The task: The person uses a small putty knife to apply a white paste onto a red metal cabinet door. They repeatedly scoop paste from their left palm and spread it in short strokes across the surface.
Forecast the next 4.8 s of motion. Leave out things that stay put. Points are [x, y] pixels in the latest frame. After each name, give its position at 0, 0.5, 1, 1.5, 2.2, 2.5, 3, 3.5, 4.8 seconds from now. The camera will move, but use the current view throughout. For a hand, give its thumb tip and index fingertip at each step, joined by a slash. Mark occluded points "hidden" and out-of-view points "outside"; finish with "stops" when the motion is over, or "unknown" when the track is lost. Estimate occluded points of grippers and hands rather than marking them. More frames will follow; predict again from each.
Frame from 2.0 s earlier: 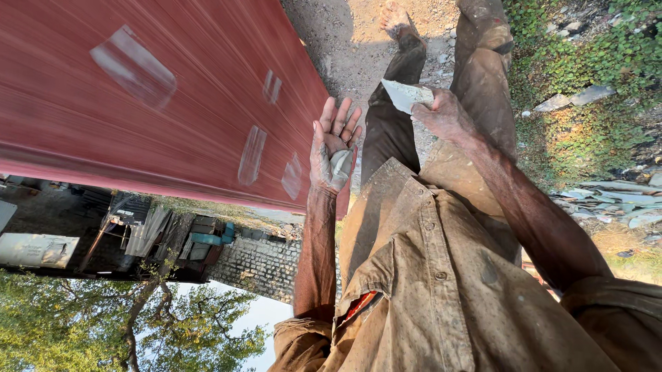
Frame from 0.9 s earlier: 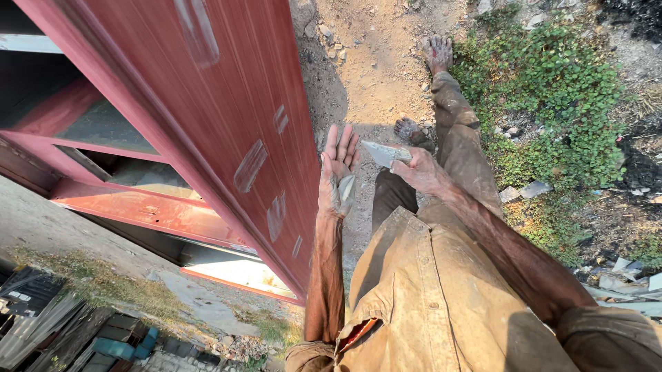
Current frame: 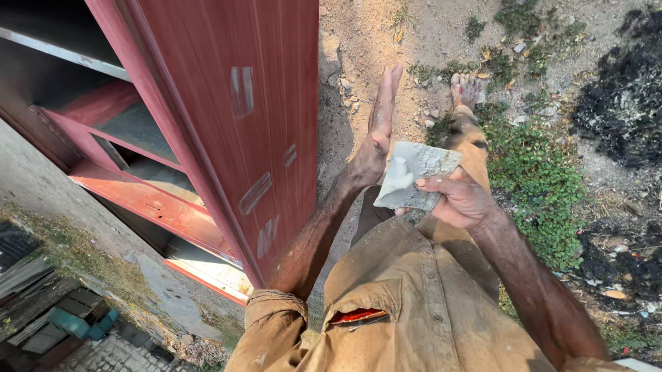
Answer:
flat metal putty knife: [416, 176] [376, 87] [404, 92] [387, 85] outside outside outside outside outside
lump of grey-white putty: [397, 176] [359, 86] [335, 83] [311, 125] [305, 194] [307, 194] [309, 199] [311, 194] [316, 191]
left hand: [376, 142]/[382, 70] [304, 70]/[339, 19] [279, 48]/[300, 16] [269, 76]/[290, 57] [295, 152]/[312, 144] [299, 151]/[316, 144] [301, 159]/[317, 151] [303, 152]/[320, 143] [309, 149]/[325, 140]
right hand: [424, 180]/[410, 155] [380, 106]/[373, 69] [412, 111]/[394, 82] [382, 101]/[368, 78] outside outside outside outside outside

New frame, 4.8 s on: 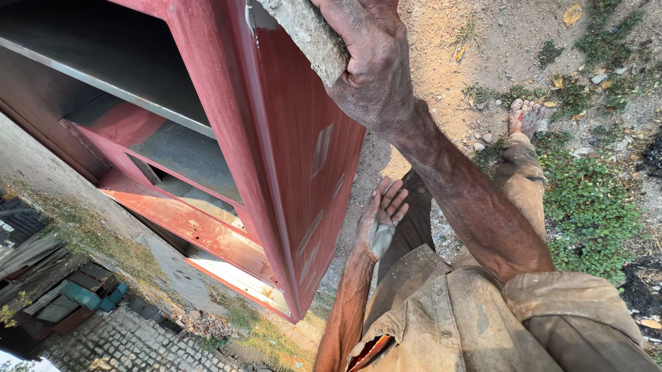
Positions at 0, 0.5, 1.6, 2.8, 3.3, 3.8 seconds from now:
flat metal putty knife: [305, 33] [353, 33] [467, 237] [348, 84] [392, 157] [422, 208]
lump of grey-white putty: [381, 239] [377, 238] [371, 227] [302, 254] [292, 255] [322, 260]
left hand: [375, 194]/[388, 180] [370, 195]/[384, 181] [286, 192]/[324, 113] [279, 207]/[329, 173] [264, 213]/[312, 172] [251, 198]/[318, 132]
right hand: [307, 33]/outside [328, 32]/[323, 21] [484, 237]/[459, 227] [368, 89]/[338, 52] [440, 15]/[439, 17] [428, 220]/[425, 215]

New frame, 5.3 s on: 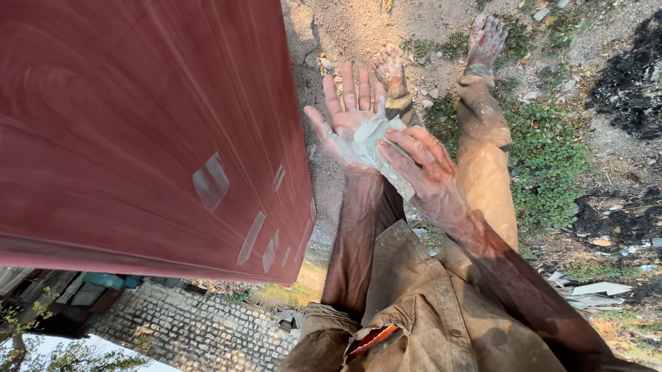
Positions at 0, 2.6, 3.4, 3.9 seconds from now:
flat metal putty knife: [391, 157] hidden [343, 22] [361, 116]
lump of grey-white putty: [364, 142] [336, 158] [321, 131] [325, 93]
left hand: [303, 112]/[328, 72] [327, 122]/[341, 112] [293, 95]/[305, 76] [273, 64]/[286, 27]

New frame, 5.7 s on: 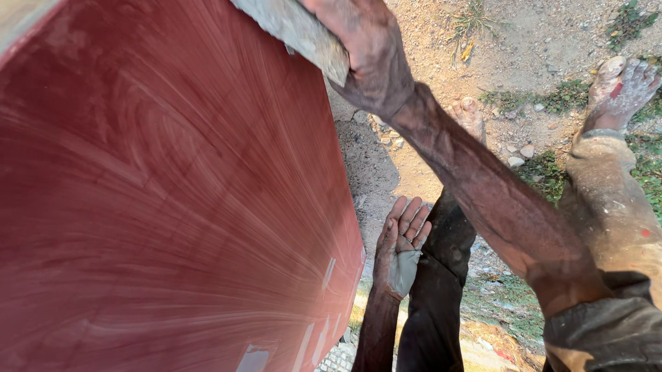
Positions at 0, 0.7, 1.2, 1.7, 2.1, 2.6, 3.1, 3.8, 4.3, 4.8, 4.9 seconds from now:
flat metal putty knife: [295, 33] [358, 23] [353, 20] [350, 17] [325, 86] [431, 246] [560, 234] [469, 53] outside [456, 42] [473, 53]
lump of grey-white putty: [405, 270] [408, 272] [409, 270] [407, 269] [394, 261] [407, 203] [417, 251] [409, 267] [408, 287] [391, 273] [382, 262]
left hand: [390, 222]/[403, 200] [394, 222]/[407, 199] [392, 220]/[405, 197] [392, 221]/[405, 199] [372, 215]/[384, 191] [338, 168]/[367, 123] [314, 222]/[348, 149] [342, 218]/[373, 172] [360, 234]/[388, 199] [331, 228]/[358, 180] [316, 218]/[344, 160]
right hand: [296, 42]/outside [363, 30]/outside unknown

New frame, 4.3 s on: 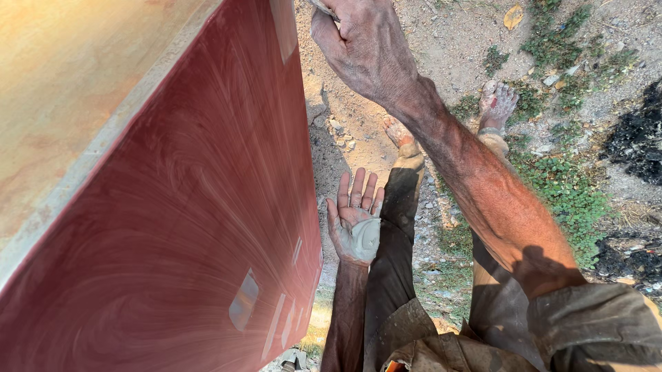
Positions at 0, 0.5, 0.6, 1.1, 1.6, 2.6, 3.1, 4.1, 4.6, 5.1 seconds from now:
flat metal putty knife: [323, 8] [387, 55] [397, 63] [454, 151] [412, 205] [415, 206] [417, 206] [578, 249] [526, 343] outside
lump of grey-white putty: [364, 239] [352, 222] [346, 209] [372, 193] [376, 196] [353, 234] [373, 204] [458, 354] outside outside
left hand: [326, 201]/[346, 174] [307, 190]/[325, 155] [297, 177]/[316, 136] [315, 159]/[339, 121] [310, 173]/[331, 129] [311, 205]/[334, 180] [319, 174]/[345, 129] [418, 324]/[423, 280] outside/[405, 360] outside

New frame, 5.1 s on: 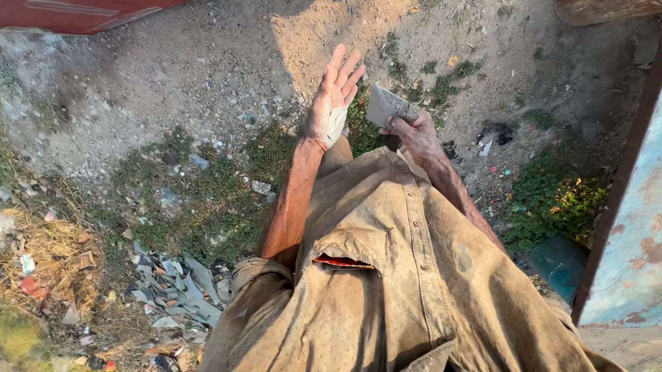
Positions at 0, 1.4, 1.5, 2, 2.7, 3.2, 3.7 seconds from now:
flat metal putty knife: [390, 109] [416, 126] [407, 134] [392, 107] [388, 93] [366, 87] [397, 94]
lump of grey-white putty: [334, 124] hidden hidden [373, 98] [342, 57] [350, 50] [250, 72]
left hand: [324, 71]/[341, 45] [384, 90]/[360, 49] [385, 99]/[356, 52] [266, 76]/[288, 51] outside outside [278, 34]/[284, 35]
right hand: [390, 119]/[386, 118] [420, 132]/[413, 123] [411, 141]/[396, 129] [387, 129]/[384, 123] [383, 112]/[379, 86] [371, 101]/[370, 75] [392, 99]/[397, 87]

